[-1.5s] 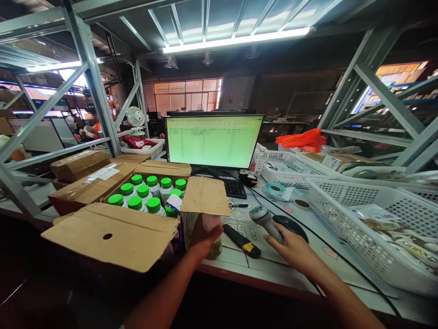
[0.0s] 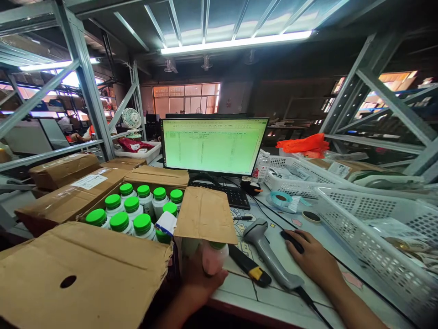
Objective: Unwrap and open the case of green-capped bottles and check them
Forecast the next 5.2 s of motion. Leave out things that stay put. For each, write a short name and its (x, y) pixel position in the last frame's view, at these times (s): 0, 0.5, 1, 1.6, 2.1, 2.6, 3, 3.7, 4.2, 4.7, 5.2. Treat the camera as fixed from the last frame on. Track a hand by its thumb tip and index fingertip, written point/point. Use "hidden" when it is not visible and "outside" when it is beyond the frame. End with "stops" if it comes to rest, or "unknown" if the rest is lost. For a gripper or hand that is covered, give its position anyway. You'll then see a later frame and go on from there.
green-capped white bottle: (215, 256) (225, 301) outside (212, 206) (146, 184) (147, 206) stops
open cardboard case of bottles: (130, 233) (130, 233) (130, 233) (130, 233) (130, 233) (130, 233) (130, 233) (130, 233) (130, 233) (130, 233) (151, 212)
right hand: (287, 238)/(284, 231) (286, 239)/(281, 231) (278, 238)/(279, 209) unknown

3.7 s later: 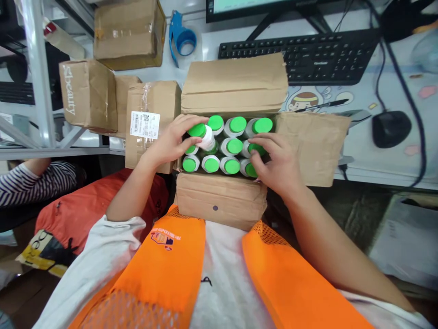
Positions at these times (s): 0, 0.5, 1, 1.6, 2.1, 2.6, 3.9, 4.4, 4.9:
green-capped white bottle: (260, 127) (260, 127) (260, 127) (260, 127) (253, 128) (299, 163) (234, 182) (234, 183) (167, 174)
green-capped white bottle: (202, 136) (204, 135) (193, 129) stops
open cardboard case of bottles: (227, 148) (227, 148) (227, 148) (227, 145) (226, 146) (217, 150) stops
left hand: (205, 141)/(211, 122) (212, 136)/(210, 121) (212, 157)/(216, 144) (207, 192)/(218, 184) (207, 187)/(219, 183) (203, 192)/(264, 150) (221, 187)/(255, 192) (218, 186)/(256, 194) (183, 190)/(183, 171)
right hand: (252, 152)/(245, 143) (220, 159)/(210, 139) (262, 161)/(253, 154) (275, 151)/(267, 147) (250, 133)/(246, 130) unknown

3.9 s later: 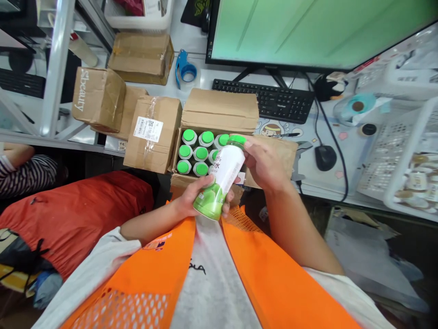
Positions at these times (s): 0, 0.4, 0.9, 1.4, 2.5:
green-capped white bottle: (221, 177) (221, 178) (167, 169) (196, 175) (164, 144)
open cardboard case of bottles: (214, 151) (214, 151) (214, 151) (212, 162) (189, 151)
left hand: (213, 176)/(235, 185) (211, 175)/(236, 186) (181, 182)/(180, 169) (196, 191)/(189, 175) (172, 147)/(171, 147)
right hand: (240, 142)/(230, 142) (240, 146)/(232, 137) (265, 151)/(282, 136) (241, 164)/(246, 152) unknown

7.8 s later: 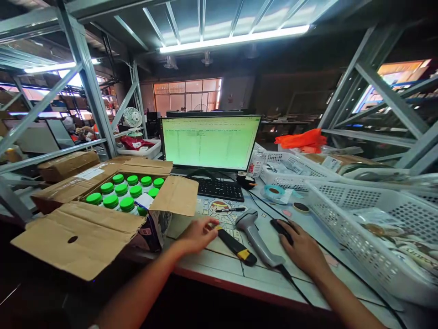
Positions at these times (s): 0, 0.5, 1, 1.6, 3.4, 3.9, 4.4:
green-capped white bottle: (136, 193) (136, 193) (136, 193) (136, 193) (136, 193) (135, 190) (206, 130)
black wired mouse: (282, 230) (283, 231) (282, 228) (281, 231) (278, 228) (273, 234) (266, 242)
left hand: (217, 230)/(220, 224) (203, 193)/(204, 189) (197, 192)/(191, 186) (233, 202)/(228, 193) outside outside outside
right hand: (281, 232)/(278, 220) (283, 233)/(278, 222) (281, 232)/(278, 221) (282, 234)/(277, 222) (276, 224)/(276, 210) (138, 194)/(131, 188) (253, 117)/(243, 127)

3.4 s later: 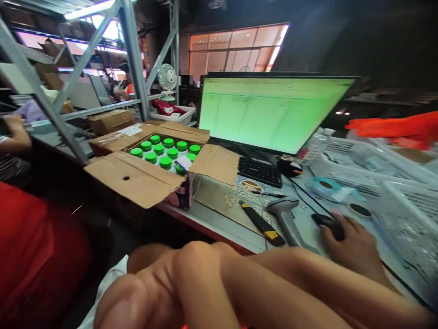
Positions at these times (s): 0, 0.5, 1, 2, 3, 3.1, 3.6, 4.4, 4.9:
green-capped white bottle: (172, 154) (172, 153) (304, 78) (228, 208) (223, 198) stops
black wired mouse: (328, 225) (322, 229) (313, 233) (313, 233) hidden hidden hidden hidden hidden
left hand: outside/(217, 317) (143, 294)/(147, 322) (143, 290)/(151, 283) (233, 218)/(226, 193) (225, 203)/(219, 185) stops
right hand: (324, 220)/(329, 206) (175, 157)/(167, 151) outside/(388, 71) (301, 198)/(299, 201) (279, 182)/(274, 177) (274, 181)/(272, 175) (267, 178)/(271, 178) stops

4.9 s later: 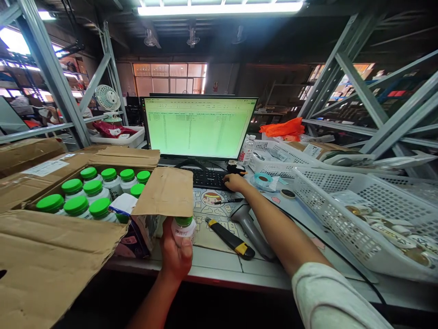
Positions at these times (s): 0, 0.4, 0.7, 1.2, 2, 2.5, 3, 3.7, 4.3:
right hand: (222, 184)/(224, 181) (223, 180)/(226, 176) (219, 178)/(221, 174) (226, 179)/(228, 177) (222, 180)/(221, 175) (228, 183)/(223, 178) (217, 185)/(219, 182) (269, 215)/(267, 206) (273, 215)/(269, 207)

